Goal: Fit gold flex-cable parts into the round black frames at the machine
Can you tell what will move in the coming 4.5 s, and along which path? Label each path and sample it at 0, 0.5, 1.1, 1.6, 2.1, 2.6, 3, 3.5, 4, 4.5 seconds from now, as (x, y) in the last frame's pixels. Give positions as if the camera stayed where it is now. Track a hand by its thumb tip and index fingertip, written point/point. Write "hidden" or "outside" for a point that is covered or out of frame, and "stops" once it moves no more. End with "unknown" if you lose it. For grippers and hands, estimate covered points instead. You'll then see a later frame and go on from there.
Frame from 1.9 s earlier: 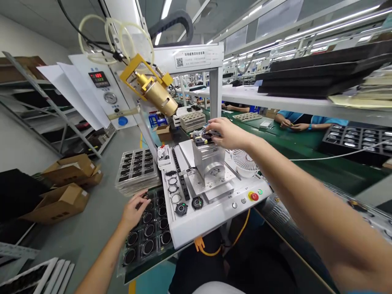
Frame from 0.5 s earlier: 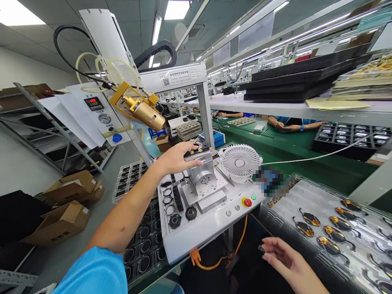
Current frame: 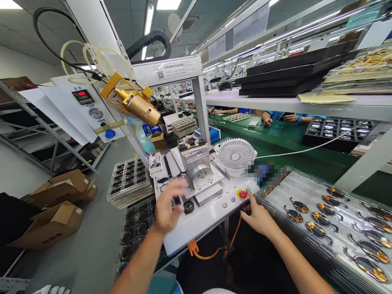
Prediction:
round black watch frame: (246, 209) (232, 259) (231, 257) (240, 276) (229, 262) (214, 257) (238, 270) (240, 276) (223, 247) (221, 252)
round gold flex-cable part: (300, 207) (300, 207) (301, 202) (248, 239) (238, 238) (228, 194) (234, 227) (242, 235) (233, 245) (222, 250)
left hand: (184, 205)/(189, 193) (229, 270)/(232, 245) (233, 265)/(232, 247) outside/(243, 248) (225, 265)/(233, 240) (214, 268)/(215, 231) outside/(236, 236) outside/(245, 259) (222, 258)/(221, 237) (223, 274)/(218, 239)
right hand: (242, 209)/(246, 190) (228, 284)/(233, 233) (305, 207)/(301, 204) (247, 244)/(245, 230) (243, 242)/(241, 247) (223, 188)/(229, 187) (232, 234)/(231, 226) (237, 237)/(240, 238) (229, 245)/(235, 252) (221, 254)/(232, 248)

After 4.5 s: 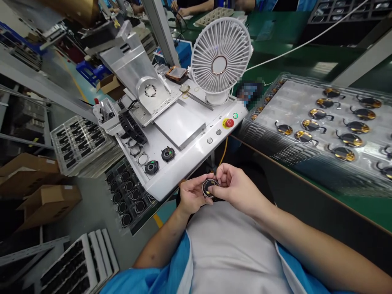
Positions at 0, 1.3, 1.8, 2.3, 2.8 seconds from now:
round black watch frame: (209, 188) (215, 193) (200, 189) (200, 190) (188, 177)
round gold flex-cable part: (210, 188) (214, 193) (194, 192) (195, 193) (182, 180)
left hand: (213, 203)/(205, 177) (219, 206)/(212, 183) (200, 204)/(193, 180) (205, 201)/(195, 181) (194, 186)/(184, 166)
right hand: (209, 191)/(220, 181) (210, 191)/(217, 192) (192, 190)/(209, 189) (193, 189)/(208, 190) (195, 116)/(208, 121)

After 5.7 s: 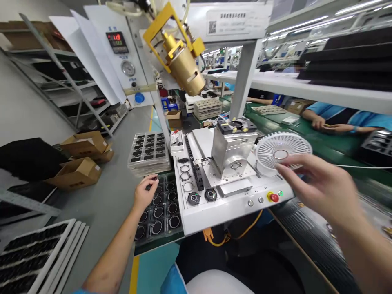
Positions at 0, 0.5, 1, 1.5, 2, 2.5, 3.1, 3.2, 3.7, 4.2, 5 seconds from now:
round black watch frame: (233, 125) (239, 114) (274, 204) (280, 210) (274, 207) (256, 258) (248, 255) (248, 254) (254, 261) (254, 266) (244, 253)
round black watch frame: (152, 183) (159, 182) (236, 125) (236, 128) (232, 116) stops
round gold flex-cable part: (344, 237) (344, 237) (344, 237) (344, 237) (344, 237) (344, 237) (340, 230) (346, 231) (272, 240) (265, 237) (259, 193)
left hand: (158, 181)/(158, 185) (164, 189)/(164, 185) (238, 123)/(235, 128) (245, 152)/(239, 129) (236, 218)/(235, 212) (253, 267)/(254, 245) (250, 266)/(248, 247) (249, 265)/(248, 245) (253, 274)/(261, 240) (253, 282)/(256, 236) (245, 264)/(244, 228)
right hand: (279, 167)/(279, 167) (239, 120)/(237, 110) (277, 209)/(274, 202) (276, 216)/(276, 203) (267, 208)/(277, 191) (250, 279)/(257, 239) (339, 232)/(339, 222) (341, 233)/(337, 227) (279, 250)/(268, 244) (270, 241)/(261, 233) (254, 181)/(258, 183)

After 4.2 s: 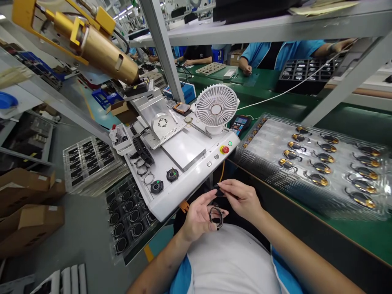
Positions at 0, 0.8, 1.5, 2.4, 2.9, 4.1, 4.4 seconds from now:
round black watch frame: (216, 216) (208, 210) (220, 211) (208, 200) (208, 204) (189, 191) (193, 196)
round gold flex-cable part: (219, 189) (210, 155) (218, 182) (214, 198) (208, 203) (188, 191) (193, 196)
left hand: (214, 230)/(215, 191) (209, 219)/(207, 190) (227, 223)/(216, 189) (209, 211)/(203, 191) (210, 215)/(201, 193) (193, 197)/(188, 184) (202, 204)/(188, 182)
right hand: (225, 189)/(216, 187) (204, 147)/(207, 147) (216, 181)/(212, 178) (211, 199)/(218, 199) (207, 203)/(215, 197) (198, 151)/(207, 155) (201, 154)/(209, 158)

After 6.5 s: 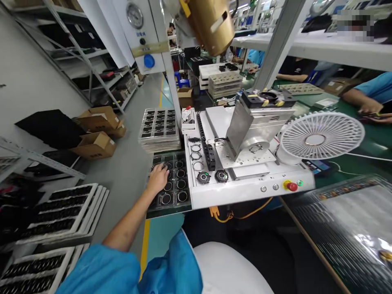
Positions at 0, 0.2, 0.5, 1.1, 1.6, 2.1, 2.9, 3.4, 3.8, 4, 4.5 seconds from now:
round black watch frame: (265, 96) (265, 96) (265, 96) (330, 119) (299, 217) (284, 197) (275, 240) (252, 233) (250, 236) (253, 236) (249, 225)
round black watch frame: (164, 167) (164, 167) (169, 166) (194, 125) (255, 100) (242, 79) stops
round gold flex-cable part: outside outside outside outside outside outside outside outside outside (368, 231) (262, 207)
left hand: (172, 170)/(173, 171) (170, 168)/(170, 170) (170, 167)/(168, 173) (201, 131)/(199, 130) (281, 106)/(268, 100) (279, 121)/(266, 103) (272, 248)/(269, 227) (253, 241)/(250, 224) (251, 247)/(248, 227) (254, 246)/(252, 225) (248, 231)/(252, 213)

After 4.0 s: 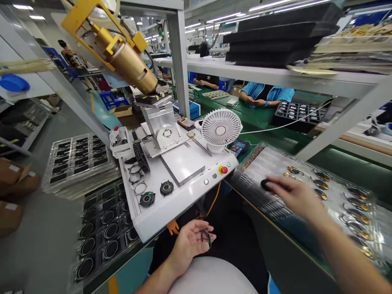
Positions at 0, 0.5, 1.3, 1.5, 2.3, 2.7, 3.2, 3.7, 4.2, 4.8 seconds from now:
round black watch frame: (206, 238) (199, 231) (214, 250) (212, 246) (201, 227) (200, 231) (200, 232) (199, 234) (185, 220) (193, 223)
round gold flex-cable part: (267, 185) (206, 205) (213, 207) (213, 210) (205, 226) (201, 230) (201, 232) (199, 234) (184, 221) (192, 224)
left hand: (208, 249)/(207, 226) (197, 239)/(203, 214) (221, 270)/(213, 217) (220, 273)/(213, 222) (203, 244)/(198, 215) (202, 250)/(195, 218) (202, 252)/(193, 220) (204, 251)/(196, 223) (192, 230)/(181, 202) (198, 233)/(189, 207)
right hand: (266, 182)/(261, 179) (210, 206)/(213, 211) (211, 207)/(208, 210) (214, 208)/(212, 209) (201, 228)/(210, 228) (197, 231)/(210, 226) (196, 231)/(210, 225) (192, 234)/(204, 237) (201, 162)/(210, 169) (192, 222)/(197, 228)

